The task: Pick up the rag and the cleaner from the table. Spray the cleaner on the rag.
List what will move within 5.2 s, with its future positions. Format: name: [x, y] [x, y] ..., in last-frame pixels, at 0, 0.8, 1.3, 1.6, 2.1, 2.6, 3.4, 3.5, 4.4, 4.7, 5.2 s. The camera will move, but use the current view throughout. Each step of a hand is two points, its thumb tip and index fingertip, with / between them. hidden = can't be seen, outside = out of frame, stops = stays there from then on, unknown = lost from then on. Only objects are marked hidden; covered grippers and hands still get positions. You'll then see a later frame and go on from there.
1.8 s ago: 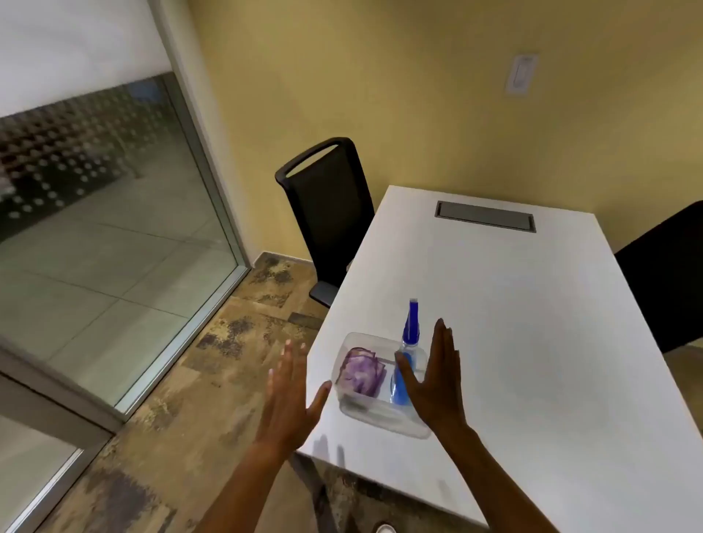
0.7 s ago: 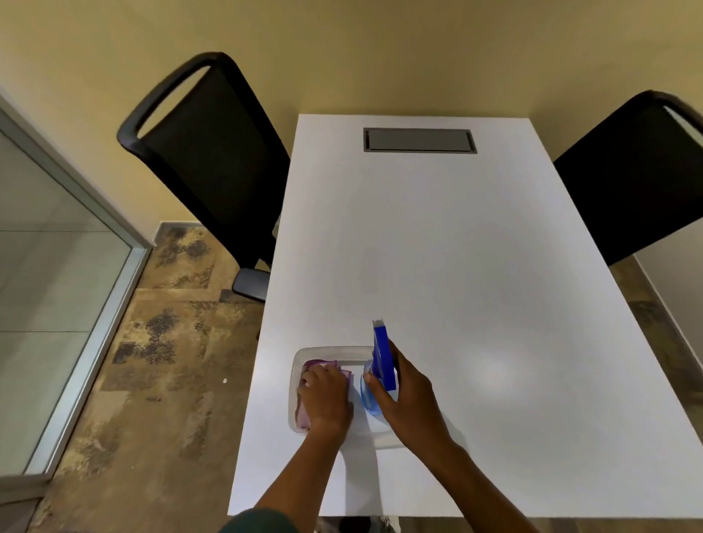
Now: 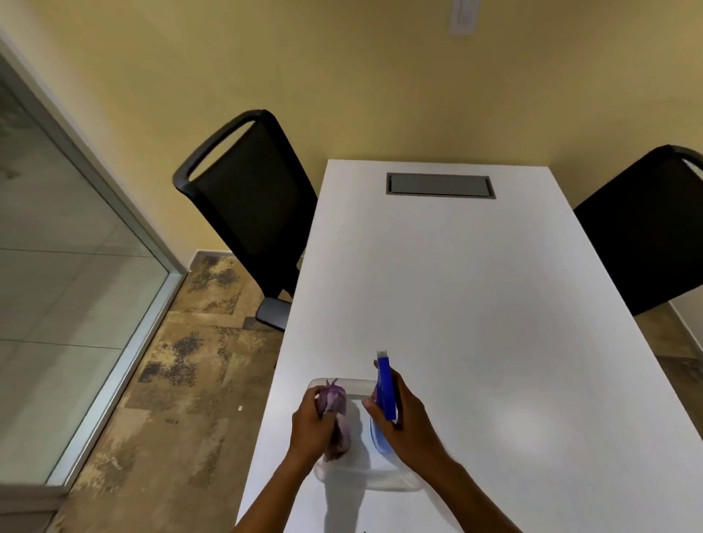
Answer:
purple rag: [334, 415] [278, 394] [309, 397] [316, 394] [333, 390] [348, 384] [365, 401] [370, 405] [238, 475] outside outside
blue spray bottle: [384, 409] [380, 465] [391, 507] [406, 502] [427, 503] [528, 523] [508, 485] [512, 488] [476, 490] [476, 490] hidden
left hand: [334, 404]/[332, 391] [272, 416]/[275, 363] [313, 419]/[304, 369] [315, 414]/[308, 369] [331, 411]/[323, 364] [339, 402]/[340, 358] [365, 416]/[354, 373] [371, 428]/[352, 376] [223, 527]/[233, 426] outside/[69, 510] outside
right hand: [363, 397]/[379, 374] [336, 442]/[342, 432] [344, 481]/[359, 454] [364, 472]/[376, 458] [385, 475]/[395, 461] [511, 484]/[487, 439] [491, 454]/[491, 421] [494, 455]/[493, 418] outside outside outside

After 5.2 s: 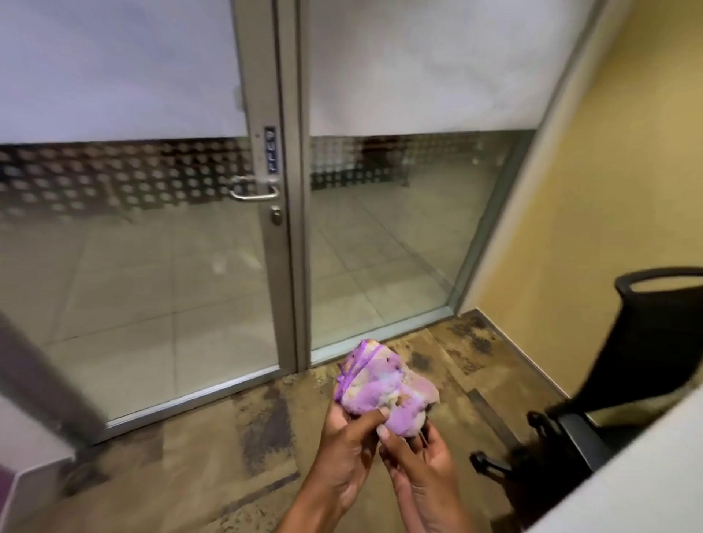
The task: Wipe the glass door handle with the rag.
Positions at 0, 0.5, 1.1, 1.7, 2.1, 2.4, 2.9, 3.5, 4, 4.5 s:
purple rag: [383, 388] [316, 287] [300, 183] [258, 131] [263, 157] [262, 156] [264, 157] [258, 169] [290, 134] [265, 154]
left hand: [394, 420]/[382, 381] [331, 313]/[320, 294] [237, 169]/[225, 128] [221, 107]/[225, 77] stops
right hand: [376, 462]/[391, 403] [313, 302]/[331, 296] [297, 190]/[310, 173] [257, 149]/[265, 126] [267, 168]/[263, 153] [267, 165]/[263, 150] [270, 166]/[264, 151] [265, 175]/[259, 164] [291, 137]/[300, 123] [273, 166]/[265, 145]

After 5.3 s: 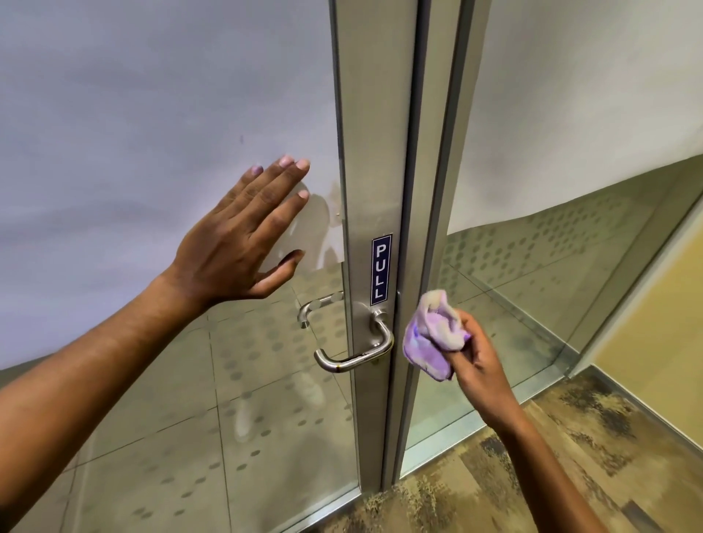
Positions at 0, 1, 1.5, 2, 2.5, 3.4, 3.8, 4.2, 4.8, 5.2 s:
purple rag: [434, 335] [330, 360] [322, 400] [411, 348] [368, 342] [294, 459] [425, 344] [397, 371] [324, 401] [306, 367]
right hand: [437, 340]/[438, 311] [325, 365]/[337, 357] [331, 410]/[320, 375] [422, 359]/[405, 344] [366, 358]/[372, 351] [296, 472]/[299, 465] [415, 355]/[429, 318] [389, 372]/[393, 343] [311, 400]/[323, 366] [299, 366]/[309, 333]

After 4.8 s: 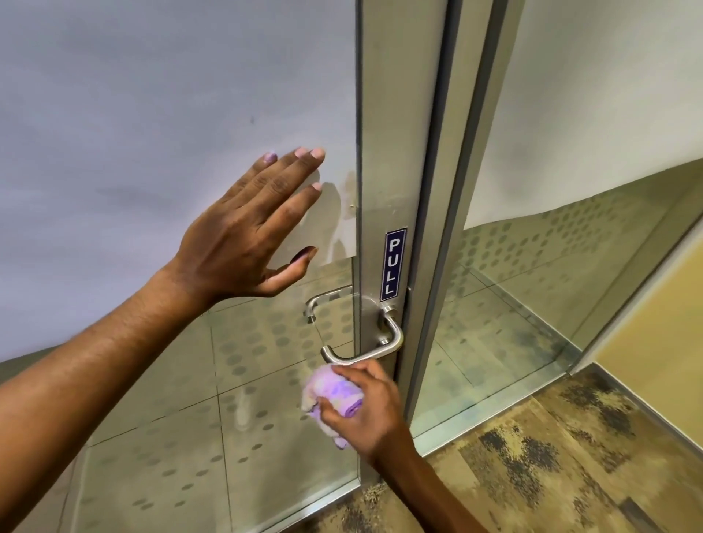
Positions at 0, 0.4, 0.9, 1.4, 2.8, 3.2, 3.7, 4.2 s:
purple rag: [332, 401] [314, 366] [308, 400] [410, 246] [531, 381] [669, 446] hidden hidden
left hand: [313, 234]/[310, 171] [311, 233]/[305, 173] [311, 235]/[310, 173] [312, 235]/[311, 173] [366, 306]/[355, 236] [514, 408]/[482, 312] outside unknown
right hand: [319, 400]/[331, 365] [307, 365]/[317, 331] [295, 411]/[300, 372] [405, 239]/[404, 212] [587, 364]/[518, 334] outside/[662, 383] unknown

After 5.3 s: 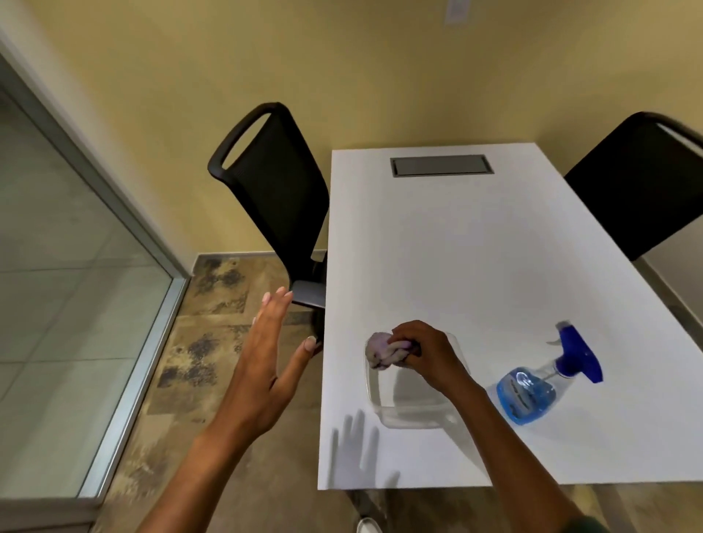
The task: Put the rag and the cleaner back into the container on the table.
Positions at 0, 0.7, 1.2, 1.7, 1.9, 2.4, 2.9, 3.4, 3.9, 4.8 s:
purple rag: [388, 349] [391, 379] [389, 381] [397, 380] [396, 380] [387, 379] [396, 379] stops
blue spray bottle: [545, 380] [545, 380] [545, 380] [545, 380] [545, 380] [545, 380] [545, 380] [543, 381] [522, 333] [447, 357]
left hand: [313, 342]/[290, 288] [361, 374]/[349, 360] [381, 388]/[372, 376] [381, 393]/[370, 381] [382, 394]/[371, 383] [383, 393]/[374, 381] [383, 394]/[376, 384] [382, 395]/[375, 384] [382, 392]/[374, 380] [381, 382]/[357, 361]
right hand: [403, 357]/[392, 346] [402, 397]/[402, 391] [399, 400]/[396, 387] [439, 388]/[438, 376] [404, 372]/[413, 363] [394, 376]/[400, 366] [534, 397]/[558, 397] [538, 366]/[555, 362] [523, 324]/[538, 316] [434, 352]/[453, 339]

